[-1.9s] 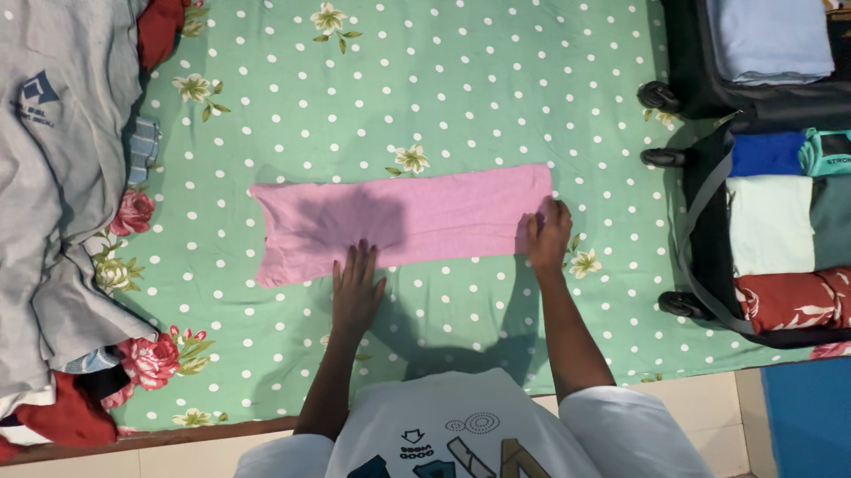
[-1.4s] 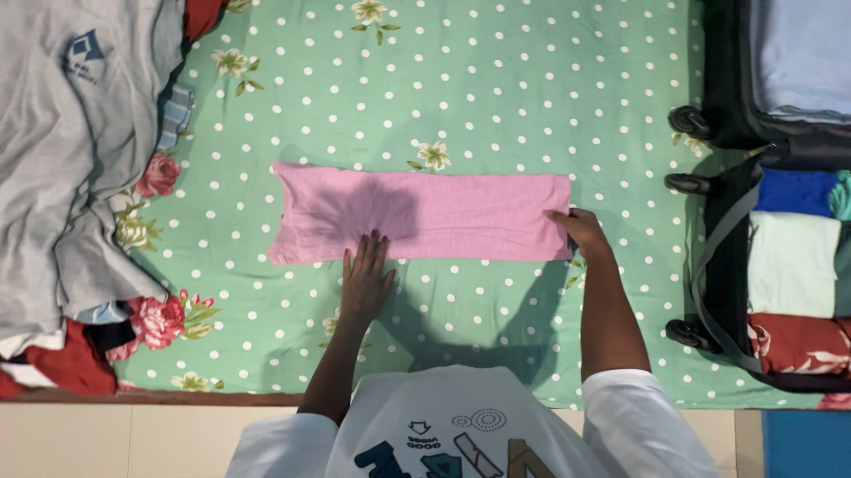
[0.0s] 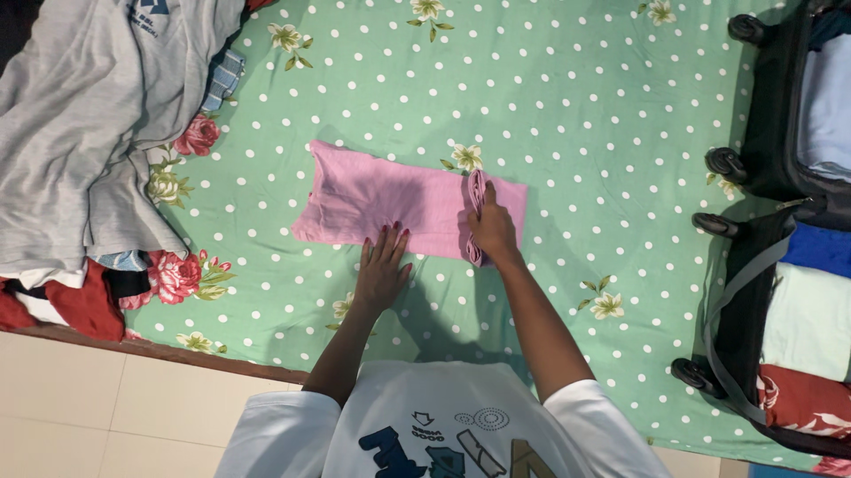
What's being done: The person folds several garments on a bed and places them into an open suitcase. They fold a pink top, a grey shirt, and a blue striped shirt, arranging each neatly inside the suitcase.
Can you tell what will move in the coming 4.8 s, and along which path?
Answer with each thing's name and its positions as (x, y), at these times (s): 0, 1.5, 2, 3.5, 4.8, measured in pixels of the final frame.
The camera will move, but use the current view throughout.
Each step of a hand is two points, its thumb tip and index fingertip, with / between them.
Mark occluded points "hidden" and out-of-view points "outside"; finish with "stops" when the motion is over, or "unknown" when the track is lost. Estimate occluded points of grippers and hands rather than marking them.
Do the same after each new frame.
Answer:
pink top: (415, 208) (412, 208) (402, 203) (347, 190) (326, 177)
left hand: (411, 266)/(405, 231) (474, 281)/(474, 247) (461, 283)/(463, 256) (374, 240)/(375, 215) (360, 255)/(358, 235)
right hand: (473, 214)/(493, 182) (493, 226)/(515, 193) (471, 218)/(476, 193) (382, 220)/(391, 186) (347, 198)/(376, 163)

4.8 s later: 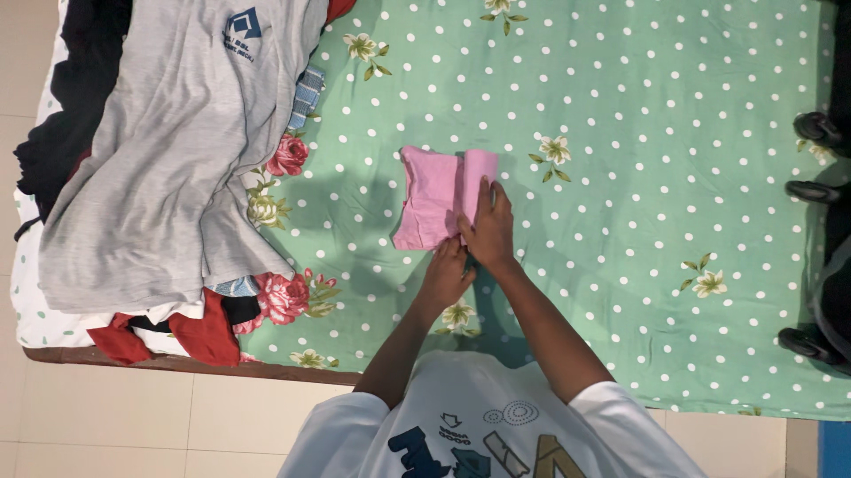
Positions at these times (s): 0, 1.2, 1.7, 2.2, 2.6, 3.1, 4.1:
pink top: (448, 199) (492, 197) (468, 211) (468, 232) (501, 258) (614, 342) outside
left hand: (472, 269)/(466, 250) (479, 249)/(475, 225) (455, 235)/(446, 219) (456, 252)/(453, 243) (506, 289)/(500, 263) (574, 357)/(563, 301) (846, 471)/(843, 424)
right hand: (459, 216)/(487, 177) (494, 216)/(528, 188) (474, 236)/(467, 208) (506, 260)/(493, 251) (523, 288)/(531, 270) (660, 376)/(648, 347) outside

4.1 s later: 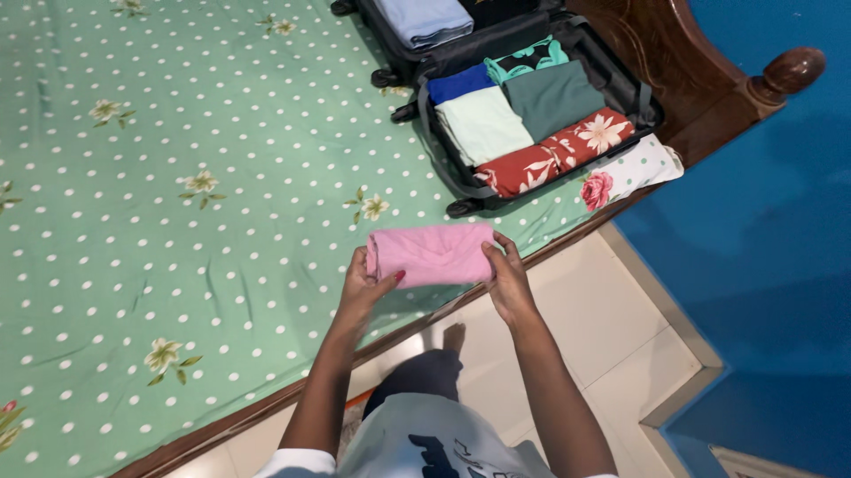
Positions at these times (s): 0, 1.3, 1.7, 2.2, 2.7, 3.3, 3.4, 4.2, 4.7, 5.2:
pink top: (431, 255) (520, 166) (517, 145) (439, 101) (451, 95) (448, 104) (447, 103) (469, 98) stops
left hand: (398, 275)/(385, 248) (493, 200)/(473, 190) (491, 176)/(469, 171) (410, 122)/(388, 116) (427, 138)/(420, 107) (391, 149)/(388, 143) (384, 136)/(379, 134) (434, 146)/(416, 126) (472, 192)/(448, 175) (488, 235)/(476, 218)
right hand: (487, 247)/(489, 234) (546, 169)/(532, 160) (542, 148)/(525, 142) (461, 112)/(453, 99) (454, 130)/(440, 110) (450, 131)/(428, 119) (451, 130)/(427, 120) (457, 145)/(444, 120) (484, 184)/(472, 162) (492, 206)/(482, 205)

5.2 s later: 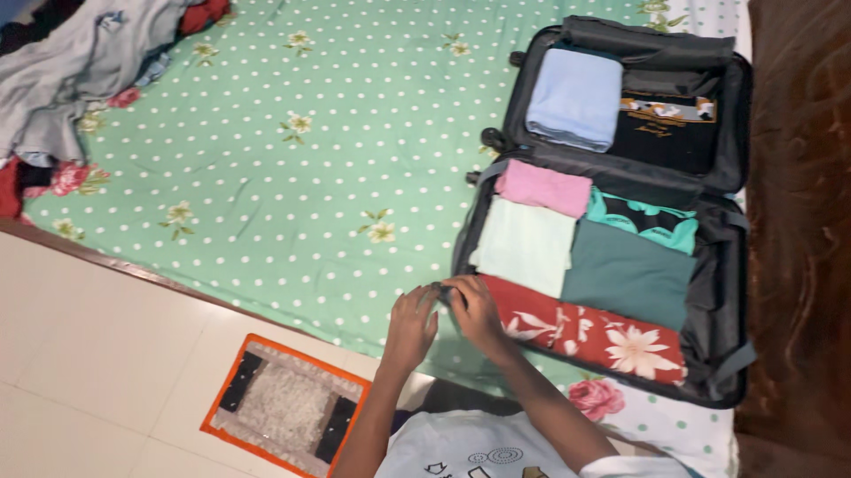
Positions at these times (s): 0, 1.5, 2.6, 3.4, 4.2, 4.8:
grey polo shirt: (73, 66) (73, 66) (73, 66) (64, 91) (128, 100) (175, 95)
left hand: (436, 315)/(435, 291) (230, 282)/(234, 272) (126, 185)/(129, 176) (94, 167)/(89, 167) (71, 143)/(69, 138) (187, 180)/(180, 182)
right hand: (455, 292)/(448, 284) (384, 270)/(406, 251) (235, 228)/(253, 201) (216, 216)/(240, 210) (187, 123)/(195, 121) (219, 158)/(227, 155)

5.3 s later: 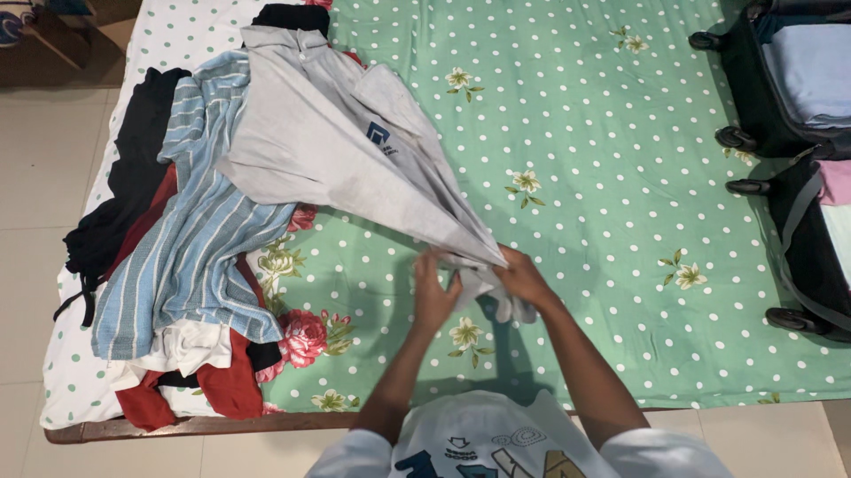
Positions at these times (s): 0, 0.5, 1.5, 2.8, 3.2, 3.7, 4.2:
grey polo shirt: (366, 166) (486, 227) (498, 227) (522, 271) (534, 258) (509, 197) (484, 160)
left hand: (458, 277)/(448, 250) (419, 261)/(409, 238) (420, 242)/(378, 230) (441, 277)/(425, 256) (398, 248)/(383, 243) (401, 102)/(402, 95) (399, 184)/(396, 183)
right hand: (495, 267)/(485, 249) (633, 286)/(627, 273) (639, 281)/(670, 265) (686, 275)/(689, 260) (720, 239)/(727, 229) (675, 148)/(670, 149) (639, 187)/(654, 182)

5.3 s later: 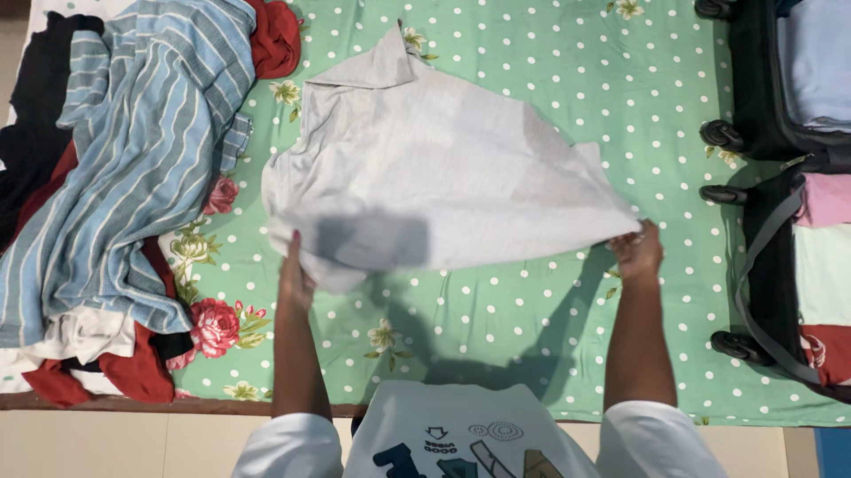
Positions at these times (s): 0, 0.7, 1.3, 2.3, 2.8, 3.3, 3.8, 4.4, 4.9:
grey polo shirt: (432, 179) (439, 204) (440, 195) (449, 226) (440, 232) (426, 227) (443, 189) (427, 196) (443, 191)
left hand: (297, 233)/(310, 236) (304, 291)/(321, 275) (332, 305)/(338, 289) (315, 339)/(307, 349) (357, 226)/(347, 224) (373, 124)/(335, 92) (289, 48)/(289, 50) (372, 176)/(357, 148) (348, 304)/(295, 310)
right hand: (645, 214)/(633, 221) (665, 221)/(659, 218) (513, 285)/(514, 279) (587, 271)/(599, 276) (627, 190)/(624, 186) (562, 197)/(570, 190) (661, 75)/(677, 67) (542, 184)/(555, 161) (581, 264)/(610, 254)

